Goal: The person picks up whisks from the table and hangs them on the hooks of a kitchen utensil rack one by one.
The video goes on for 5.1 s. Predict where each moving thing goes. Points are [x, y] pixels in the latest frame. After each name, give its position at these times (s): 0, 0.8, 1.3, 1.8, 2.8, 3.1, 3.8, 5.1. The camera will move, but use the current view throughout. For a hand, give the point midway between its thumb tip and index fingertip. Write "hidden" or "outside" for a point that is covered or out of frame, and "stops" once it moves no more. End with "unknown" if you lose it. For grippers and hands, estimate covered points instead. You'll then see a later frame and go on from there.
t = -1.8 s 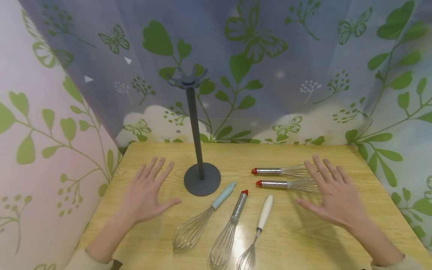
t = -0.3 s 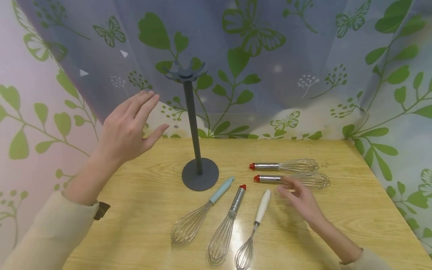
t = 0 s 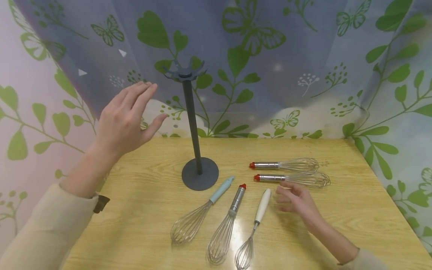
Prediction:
left hand: [164, 102] [172, 84] [181, 82] [183, 81] [182, 84] stops
right hand: [276, 184] [271, 191] [269, 192] [265, 192] [257, 191] stops

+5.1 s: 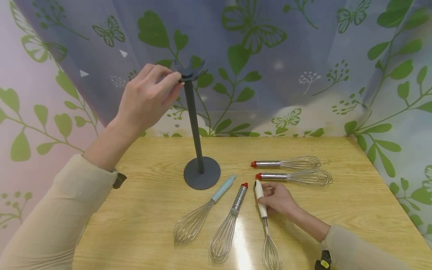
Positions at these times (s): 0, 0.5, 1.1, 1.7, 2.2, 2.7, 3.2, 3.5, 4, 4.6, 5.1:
white-handled whisk: [264, 218] [265, 213] [262, 204] [260, 196] [257, 191] [251, 185] [245, 181] [243, 177] [234, 171] [225, 164] [221, 159]
right hand: [258, 192] [258, 185] [257, 176] [255, 166] [253, 161] [248, 153] [242, 149] [239, 144] [229, 139] [221, 130] [217, 125]

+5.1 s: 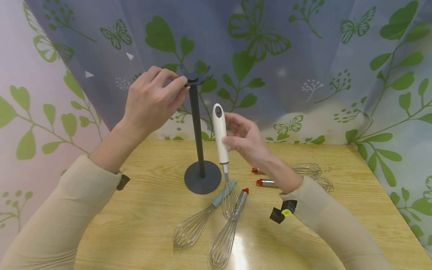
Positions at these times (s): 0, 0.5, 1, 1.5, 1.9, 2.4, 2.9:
white-handled whisk: [224, 164] [220, 157] [217, 149] [215, 143] [214, 140] [213, 140] [210, 138]
right hand: [221, 129] [215, 123] [212, 112] [209, 106] [208, 103] stops

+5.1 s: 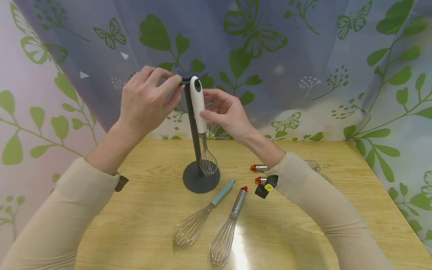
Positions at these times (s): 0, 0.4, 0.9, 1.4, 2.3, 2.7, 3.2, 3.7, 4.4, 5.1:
right hand: [201, 106] [202, 105] [203, 104] [211, 109] [230, 128] [235, 139] [242, 152] [245, 165] [247, 179] [245, 188]

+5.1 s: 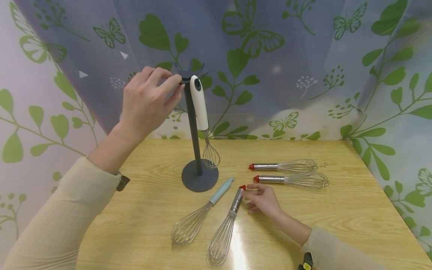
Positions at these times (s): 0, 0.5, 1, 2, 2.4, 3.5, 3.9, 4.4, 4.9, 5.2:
steel whisk with red cap: [229, 221] [229, 221] [229, 220] [234, 220] [239, 221] [241, 221] [245, 222] [247, 221] [249, 216] [249, 212]

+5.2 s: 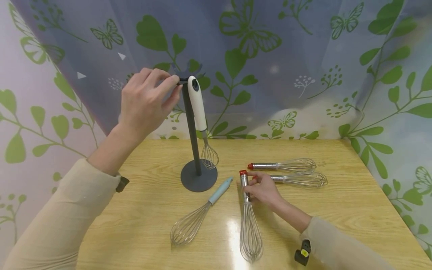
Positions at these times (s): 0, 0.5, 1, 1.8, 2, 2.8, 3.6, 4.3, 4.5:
steel whisk with red cap: [248, 211] [248, 207] [246, 200] [245, 188] [245, 186] [244, 175] [241, 166] [240, 157] [238, 153]
right hand: [244, 179] [244, 174] [244, 167] [241, 155] [241, 152] [240, 142] [236, 137] [232, 128] [232, 125]

